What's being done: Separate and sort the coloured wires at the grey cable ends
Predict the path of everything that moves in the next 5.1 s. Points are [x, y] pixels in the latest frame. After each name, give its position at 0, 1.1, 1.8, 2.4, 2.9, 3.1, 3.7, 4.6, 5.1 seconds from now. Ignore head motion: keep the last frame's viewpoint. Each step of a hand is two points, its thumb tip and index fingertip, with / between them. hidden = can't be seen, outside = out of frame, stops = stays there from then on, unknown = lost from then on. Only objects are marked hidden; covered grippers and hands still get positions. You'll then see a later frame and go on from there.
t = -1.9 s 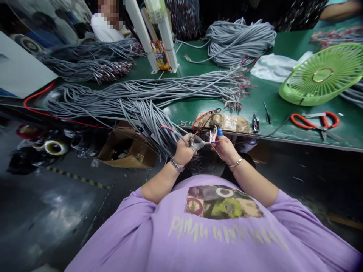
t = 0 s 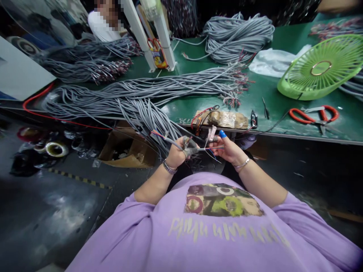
grey cable with coloured wire ends: [199, 150] [202, 146] [196, 158] [200, 148] [202, 150] [200, 155] [200, 148] [197, 152] [197, 148]
left hand: [199, 149]/[194, 147] [207, 145]/[201, 143] [198, 157]/[194, 155] [204, 148]/[199, 146] [206, 150]/[200, 148] [203, 157]/[199, 153] [207, 157]/[204, 145] [201, 152]/[200, 153] [199, 149]/[198, 151]
right hand: [217, 129]/[211, 140] [217, 124]/[210, 135] [221, 130]/[214, 139] [214, 123]/[210, 133] [216, 123]/[210, 133] [219, 125]/[211, 136] [216, 146]/[216, 150] [205, 153]/[206, 148] [210, 156]/[208, 147]

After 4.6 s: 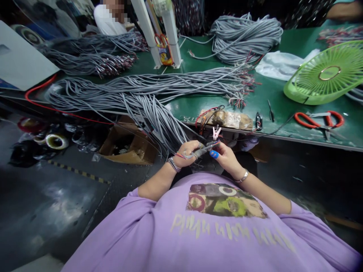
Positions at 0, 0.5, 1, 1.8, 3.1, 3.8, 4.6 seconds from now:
left hand: [205, 150]/[203, 152] [203, 148]/[201, 149] [202, 150]/[199, 152] [201, 154]/[200, 154] [205, 145]/[208, 142] [206, 148]/[207, 145] [208, 154]/[209, 151]
right hand: [209, 152]/[209, 148] [214, 156]/[212, 146] [205, 150]/[205, 150] [205, 152]/[204, 153] [222, 123]/[215, 134] [225, 125]/[214, 136] [224, 141]/[222, 141]

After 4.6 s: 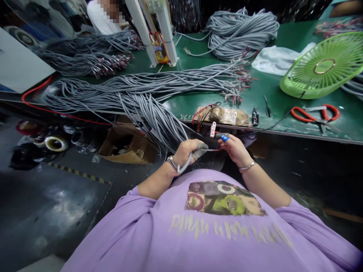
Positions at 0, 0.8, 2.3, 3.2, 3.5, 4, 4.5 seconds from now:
grey cable with coloured wire ends: [199, 152] [200, 156] [208, 159] [202, 145] [204, 141] [206, 143] [210, 155]
left hand: [205, 151]/[206, 148] [204, 158]/[204, 156] [208, 161]/[207, 159] [202, 147]/[202, 144] [205, 142]/[205, 139] [209, 143]/[208, 141] [210, 153]/[210, 151]
right hand: [220, 137]/[219, 138] [204, 157]/[205, 148] [222, 139]/[224, 150] [220, 124]/[216, 136] [214, 120]/[212, 132] [215, 120]/[212, 129] [220, 122]/[212, 135]

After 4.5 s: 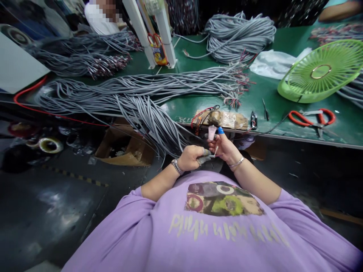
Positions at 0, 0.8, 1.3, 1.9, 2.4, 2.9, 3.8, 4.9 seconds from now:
grey cable with coloured wire ends: [209, 157] [204, 158] [203, 145] [204, 145] [204, 155] [204, 168] [196, 161] hidden
grey cable with coloured wire ends: hidden hidden hidden hidden hidden hidden [180, 99] [182, 152]
left hand: [209, 157]/[209, 154] [204, 162]/[204, 160] [204, 148]/[205, 142] [206, 147]/[207, 143] [204, 158]/[204, 155] [205, 162]/[206, 155] [180, 102]/[176, 102] [191, 150]/[194, 158]
right hand: [219, 125]/[211, 137] [210, 145]/[216, 149] [212, 129]/[212, 139] [217, 121]/[209, 134] [221, 130]/[214, 142] [228, 134]/[229, 140] unknown

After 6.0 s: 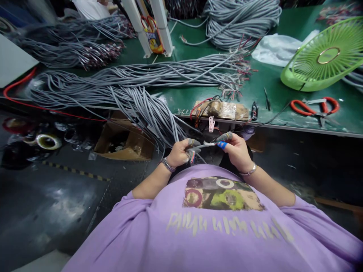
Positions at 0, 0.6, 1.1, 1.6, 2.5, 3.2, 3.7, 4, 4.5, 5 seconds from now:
grey cable with coloured wire ends: [200, 147] [202, 147] [201, 155] [201, 154] [195, 157] [201, 153] [202, 132] [203, 133] [203, 136] [203, 138]
left hand: [200, 151]/[199, 146] [204, 150]/[204, 146] [204, 158]/[204, 155] [202, 157]/[200, 157] [194, 159]/[194, 159] [202, 154]/[205, 153] [204, 133]/[206, 131] [206, 133]/[206, 133] [209, 137]/[205, 137] [208, 139]/[206, 139]
right hand: [219, 144]/[220, 143] [216, 151]/[217, 147] [214, 139]/[219, 144] [208, 146]/[210, 148] [206, 156]/[203, 158] [219, 130]/[223, 136] [214, 119]/[215, 129] [217, 111]/[211, 126] [216, 111]/[213, 126] [220, 113]/[210, 125]

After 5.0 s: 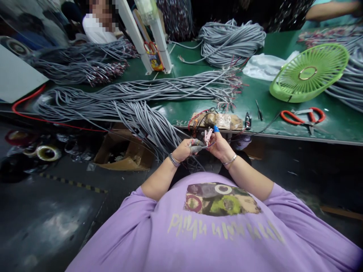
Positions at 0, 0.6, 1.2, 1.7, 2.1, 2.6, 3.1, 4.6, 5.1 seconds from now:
grey cable with coloured wire ends: [201, 147] [199, 157] [200, 159] [199, 158] [201, 151] [197, 148] [197, 150] [190, 152] [192, 156]
left hand: [205, 148]/[203, 148] [202, 157]/[202, 156] [202, 160]/[200, 160] [203, 160]/[203, 161] [204, 154]/[203, 151] [199, 148]/[197, 153] [198, 150]/[196, 155] [189, 151]/[193, 155] [194, 157]/[191, 161]
right hand: [215, 123]/[207, 134] [216, 129]/[212, 140] [209, 146]/[213, 149] [205, 158]/[201, 147] [212, 149]/[212, 147] [210, 150]/[210, 142] [206, 150]/[209, 138] [206, 148]/[209, 151] [194, 162]/[192, 149]

